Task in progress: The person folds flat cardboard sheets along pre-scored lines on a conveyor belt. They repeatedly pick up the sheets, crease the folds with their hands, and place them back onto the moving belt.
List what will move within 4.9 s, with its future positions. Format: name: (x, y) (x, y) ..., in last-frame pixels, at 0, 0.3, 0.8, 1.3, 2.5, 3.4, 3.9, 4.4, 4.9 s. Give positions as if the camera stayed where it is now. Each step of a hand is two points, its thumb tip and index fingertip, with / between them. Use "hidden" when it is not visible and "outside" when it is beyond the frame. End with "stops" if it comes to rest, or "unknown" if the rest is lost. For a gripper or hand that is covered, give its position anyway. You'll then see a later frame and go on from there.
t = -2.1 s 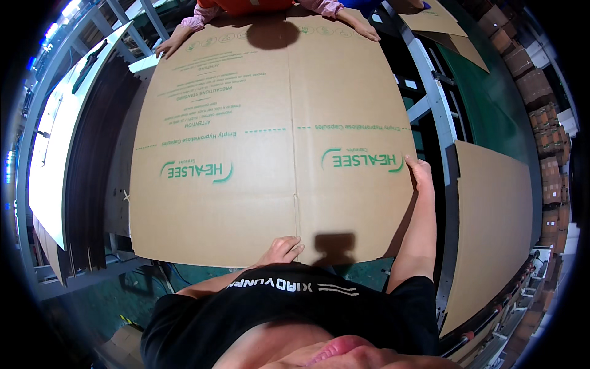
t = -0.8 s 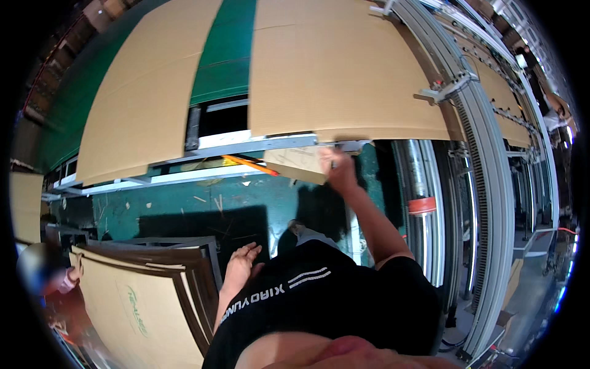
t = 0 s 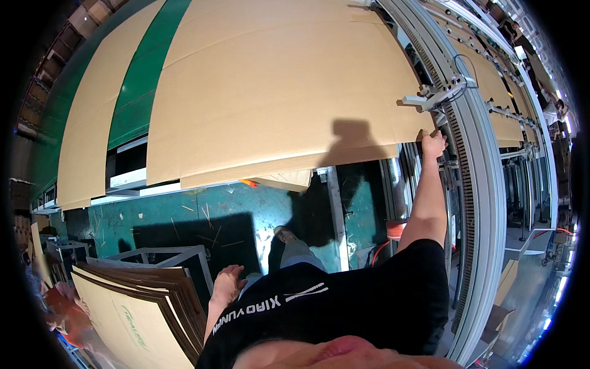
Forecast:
printed brown cardboard sheet: (281, 83) (263, 71) (112, 260) (113, 147) outside (158, 365) (171, 339) (172, 339) (156, 343)
left hand: (244, 283)/(242, 268) (246, 295)/(242, 281) (206, 272)/(204, 266) (176, 223)/(179, 217) outside outside (206, 351)/(206, 348) (207, 359)/(206, 356) outside
right hand: (421, 132)/(435, 130) (395, 127)/(398, 129) (142, 356)/(149, 357) (129, 97)/(137, 74) (205, 368)/(198, 364) (179, 344)/(165, 339) (178, 341)/(166, 331) (179, 344)/(166, 334) (149, 259)/(147, 247)

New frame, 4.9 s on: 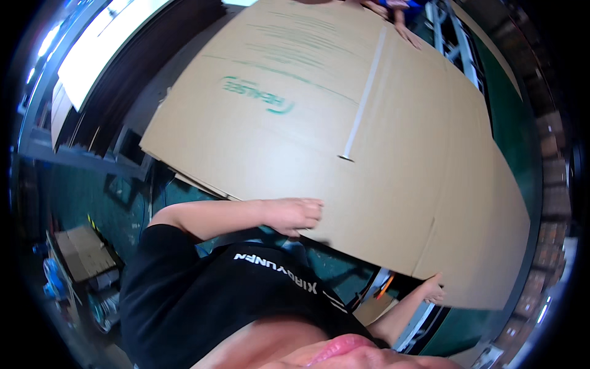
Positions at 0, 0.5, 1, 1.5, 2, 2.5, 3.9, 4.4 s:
printed brown cardboard sheet: (350, 129) (369, 145) (328, 147) (329, 144) (346, 129) (348, 137) (321, 132) (321, 152)
left hand: (300, 234)/(308, 227) (304, 233)/(302, 230) (302, 233)/(301, 229) (304, 235)/(310, 226) (307, 238)/(301, 223) (307, 238)/(302, 220) (266, 247)/(281, 226) (261, 250)/(277, 232)
right hand: (439, 275)/(445, 284) (493, 288)/(508, 284) (348, 245)/(339, 234) (317, 235)/(311, 218) (308, 239)/(308, 220) (309, 240)/(310, 219) (271, 254)/(277, 244) (267, 260)/(273, 251)

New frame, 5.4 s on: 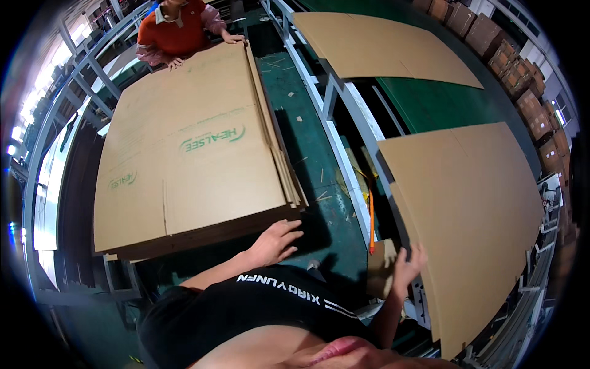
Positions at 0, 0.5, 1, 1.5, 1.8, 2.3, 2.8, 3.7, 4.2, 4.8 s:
printed brown cardboard sheet: (466, 212) (435, 181) (424, 139) (411, 107) (404, 113) (351, 92) (213, 139) (226, 151) (237, 147) (171, 184)
left hand: (292, 247)/(298, 231) (307, 256)/(316, 243) (280, 256)/(286, 246) (358, 191)/(360, 190) (353, 173)/(351, 169) (281, 110)/(260, 111) (99, 239)/(96, 233) (179, 247)/(178, 239) (178, 246)/(177, 239) (187, 258)/(184, 252)
right hand: (404, 251)/(411, 245) (440, 293)/(436, 297) (403, 229)/(399, 227) (519, 138)/(513, 120) (424, 173)/(443, 171) (438, 138)/(433, 132) (207, 237)/(202, 234) (357, 189)/(354, 186) (371, 164)/(380, 157) (188, 249)/(164, 241)

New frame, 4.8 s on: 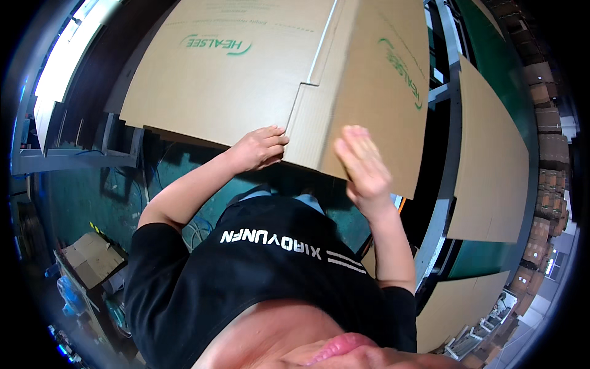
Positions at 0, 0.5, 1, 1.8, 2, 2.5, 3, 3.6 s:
printed brown cardboard sheet: (295, 69) (285, 82) (293, 90) (322, 88) (328, 89) (347, 124) stops
left hand: (277, 158)/(281, 150) (254, 207)/(249, 187) (264, 200)/(260, 172) (265, 210)/(271, 190) (242, 236)/(246, 227) (241, 236)/(241, 221) (256, 216)/(258, 202) (264, 208)/(270, 199)
right hand: (351, 161)/(341, 139) (260, 212)/(247, 191) (270, 201)/(266, 192) (274, 225)/(266, 214) (251, 271)/(255, 268) (272, 305)/(277, 300) (222, 290)/(229, 285) (191, 288)/(199, 287)

